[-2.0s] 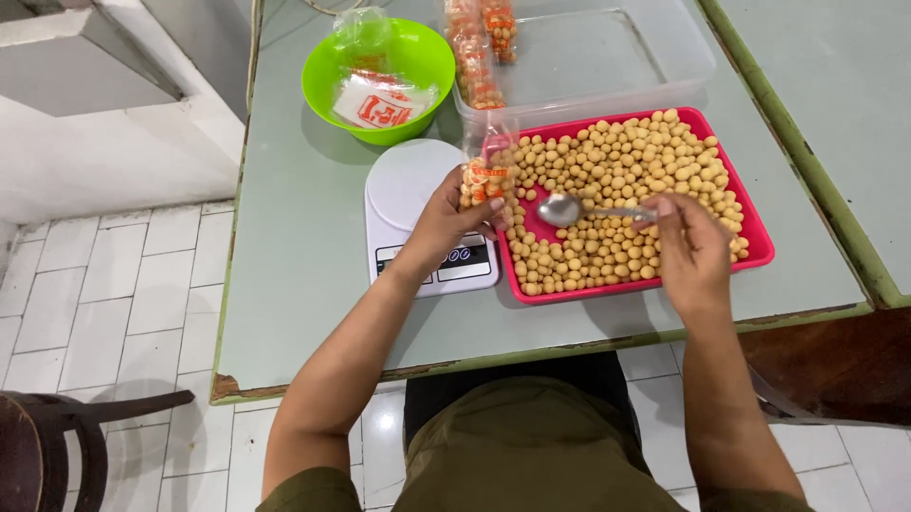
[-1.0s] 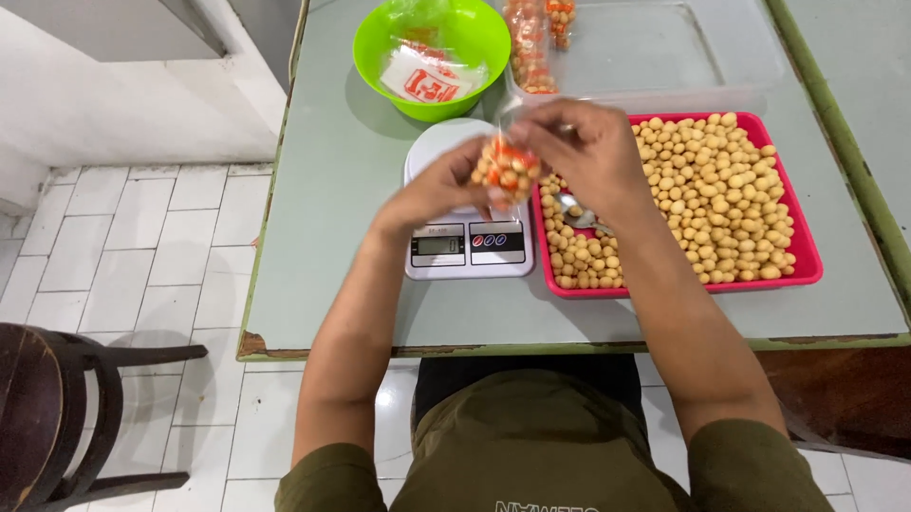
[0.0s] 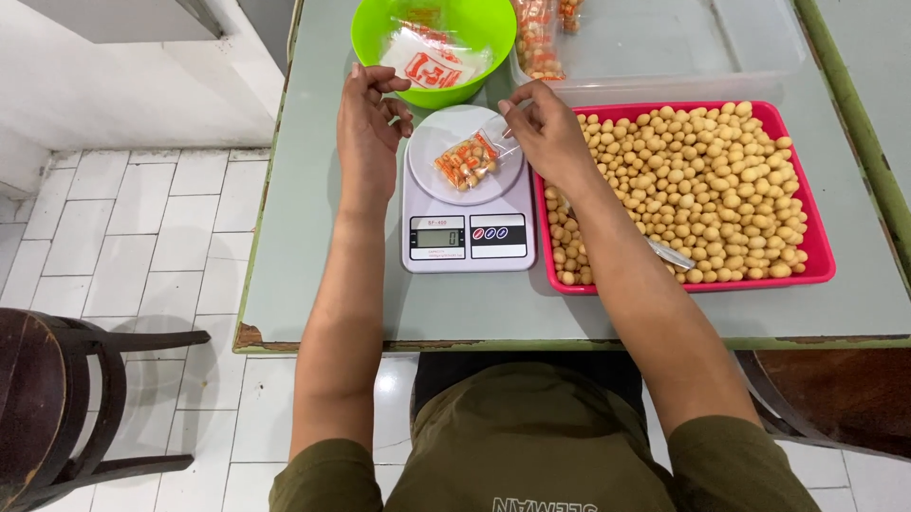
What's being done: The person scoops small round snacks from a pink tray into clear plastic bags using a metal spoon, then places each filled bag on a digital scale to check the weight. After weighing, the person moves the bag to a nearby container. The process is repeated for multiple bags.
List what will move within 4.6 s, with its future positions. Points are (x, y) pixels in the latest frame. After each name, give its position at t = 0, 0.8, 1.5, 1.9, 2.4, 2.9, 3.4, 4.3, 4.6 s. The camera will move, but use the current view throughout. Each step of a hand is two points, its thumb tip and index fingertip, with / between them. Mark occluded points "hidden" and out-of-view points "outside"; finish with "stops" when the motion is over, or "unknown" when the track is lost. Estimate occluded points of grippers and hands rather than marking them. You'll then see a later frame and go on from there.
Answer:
clear snack bag with orange print: (471, 158) (470, 159) (470, 160) (471, 160) (470, 159) (470, 159) (473, 143) (480, 157) (567, 52)
left hand: (355, 72)/(390, 74) (359, 73)/(399, 76) (356, 71)/(398, 76) (357, 73)/(399, 78) (356, 71)/(398, 76) (356, 71)/(397, 76) (380, 78)/(405, 81) (482, 119)/(478, 116) (473, 100)/(468, 86)
right hand: (502, 105)/(507, 109) (496, 114)/(505, 118) (498, 122)/(504, 120) (499, 126)/(505, 123) (501, 128)/(505, 124) (502, 129)/(506, 124) (501, 111)/(504, 96) (499, 137)/(498, 126) (601, 30)/(599, 21)

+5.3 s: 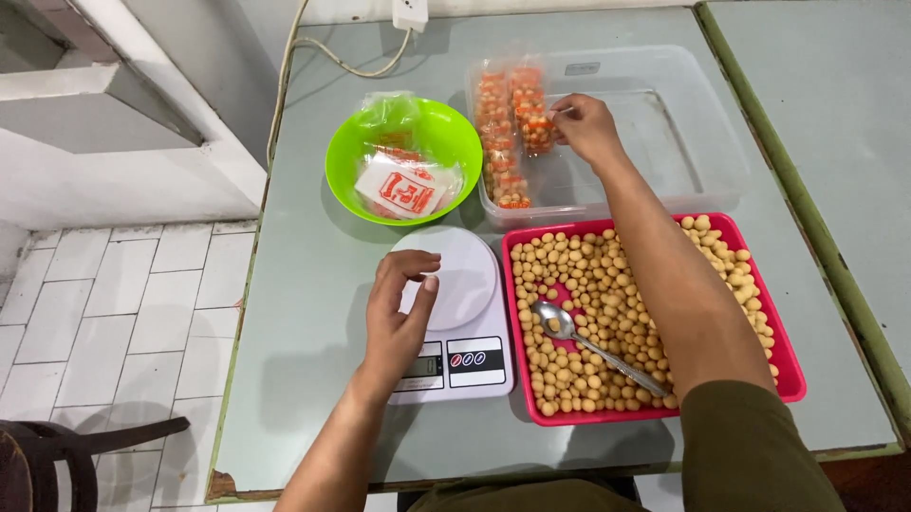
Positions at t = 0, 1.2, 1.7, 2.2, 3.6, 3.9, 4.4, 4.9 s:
clear snack bag with orange print: hidden hidden (393, 192) (397, 186) (504, 361) (506, 378) (519, 388) (517, 383)
left hand: (431, 279)/(437, 272) (477, 323)/(478, 308) (495, 346)/(494, 338) (492, 348)/(491, 340) (489, 335)/(492, 329) (507, 349)/(503, 355) (516, 360)/(523, 354) (516, 365)/(519, 358)
right hand: (550, 111)/(550, 114) (535, 100)/(545, 76) (401, 223)/(407, 175) (413, 174)/(421, 171) (525, 404)/(533, 357) (522, 400)/(534, 362) (562, 374)/(578, 365) (548, 384)/(561, 372)

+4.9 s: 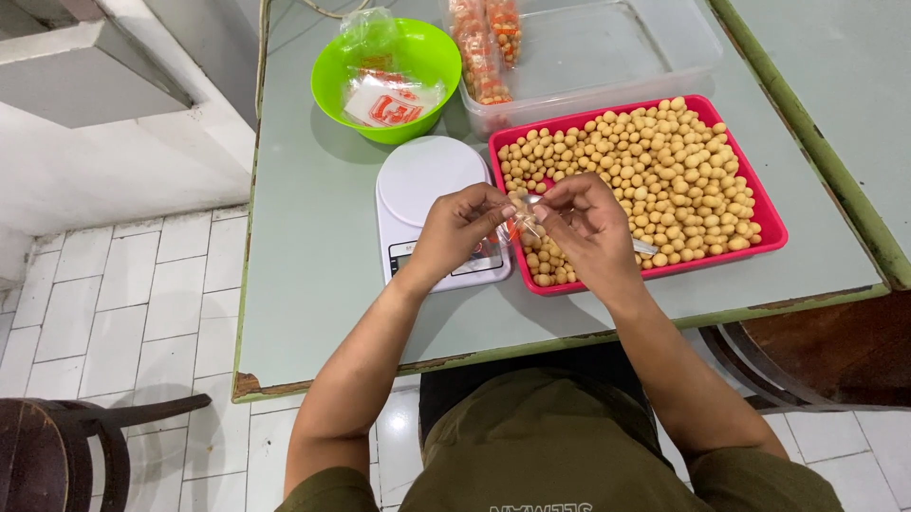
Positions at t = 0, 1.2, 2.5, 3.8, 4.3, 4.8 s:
metal spoon: (642, 247) (642, 247) (642, 247) (642, 247) (590, 228) (587, 228)
clear snack bag with orange print: (512, 223) (513, 225) (517, 212) (511, 221) (506, 215) (498, 212)
left hand: (511, 214)/(513, 208) (518, 216)/(506, 206) (516, 221)/(488, 154) (519, 245)/(527, 192) (527, 234)/(518, 189) (517, 231)/(505, 180)
right hand: (540, 210)/(550, 196) (547, 222)/(548, 216) (553, 201)/(524, 202) (600, 246)/(577, 216) (639, 262)/(650, 249) (627, 253)/(639, 243)

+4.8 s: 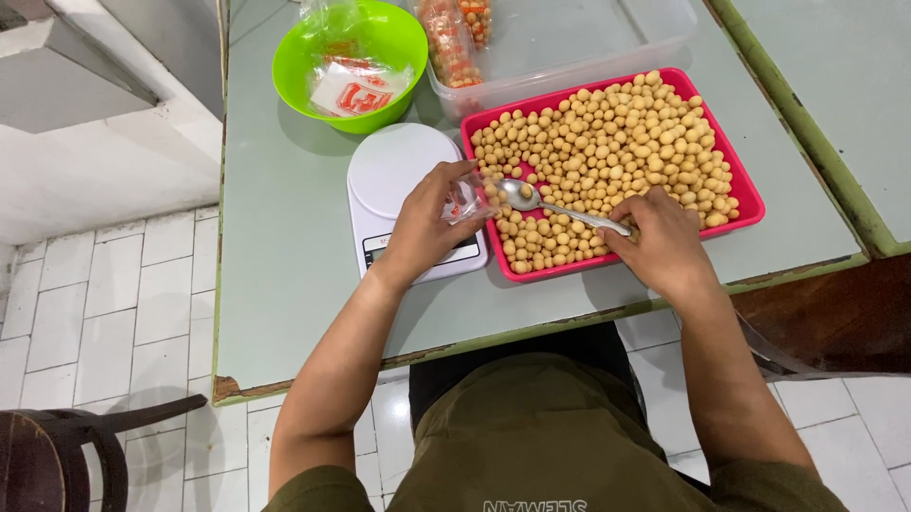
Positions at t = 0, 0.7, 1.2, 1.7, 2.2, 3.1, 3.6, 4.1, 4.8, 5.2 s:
metal spoon: (564, 210) (569, 148) (532, 178) (604, 222) (589, 198) (596, 177) (617, 126) (639, 166) (582, 174) (551, 193)
right hand: (605, 235)/(617, 224) (600, 147)/(586, 138) (555, 192)/(542, 185) (668, 208)/(641, 208) (639, 183)/(624, 188) (654, 162)/(633, 170) (675, 136)/(656, 136) (737, 157)/(709, 167) (668, 149)/(645, 163) (603, 174)/(590, 189)

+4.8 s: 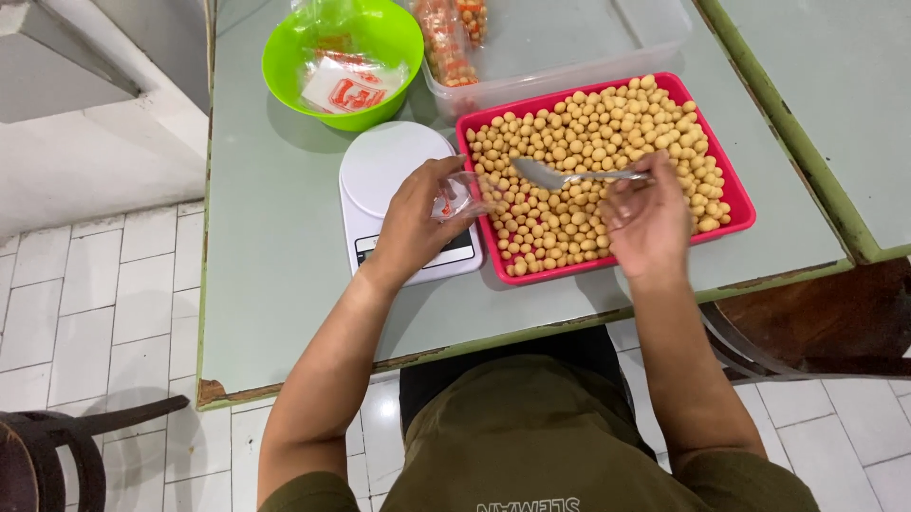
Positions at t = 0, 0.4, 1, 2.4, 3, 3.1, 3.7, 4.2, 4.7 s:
metal spoon: (581, 176) (550, 195) (541, 183) (572, 247) (558, 209) (568, 205) (610, 188) (536, 185) (531, 160)
clear snack bag with orange print: (464, 196) (460, 195) (460, 194) (460, 195) (464, 194) (463, 192) (472, 211) (475, 217) (465, 223)
left hand: (485, 214)/(462, 161) (481, 208)/(460, 156) (482, 209)/(459, 157) (482, 209)/(461, 158) (479, 212)/(462, 159) (480, 212)/(463, 158) (485, 235)/(488, 198) (485, 243)/(489, 193) (456, 226)/(491, 179)
right hand: (667, 153)/(643, 167) (603, 177)/(589, 192) (588, 175)/(576, 187) (598, 240)/(593, 238) (581, 225)/(570, 227) (603, 222)/(582, 222) (693, 165)/(675, 170) (570, 144)/(557, 164) (562, 114)/(543, 127)

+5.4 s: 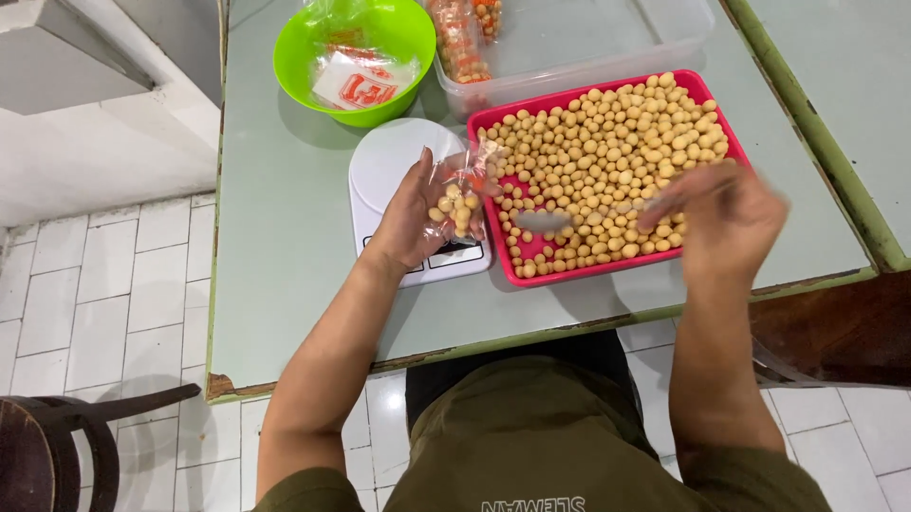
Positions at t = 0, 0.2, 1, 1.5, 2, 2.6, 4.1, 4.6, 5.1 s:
metal spoon: (598, 213) (588, 253) (547, 226) (603, 193) (626, 161) (597, 164) (518, 172) (592, 223) (532, 221)
clear snack bag with orange print: (460, 198) (457, 193) (451, 187) (464, 199) (481, 225) (480, 225) (463, 219) (447, 184) (437, 175)
left hand: (429, 153)/(477, 161) (419, 147)/(474, 149) (418, 147)/(471, 137) (435, 155)/(483, 152) (466, 181)/(513, 199) (470, 183)/(514, 209) (463, 187)/(491, 190) (438, 157)/(462, 157) (418, 148)/(454, 142)
right hand: (712, 181)/(674, 190) (614, 236)/(615, 241) (560, 240)/(561, 239) (673, 200)/(652, 196) (721, 127)/(696, 146) (668, 118)/(642, 138) (552, 154)/(528, 147) (624, 218)/(627, 212) (530, 241)/(536, 237)

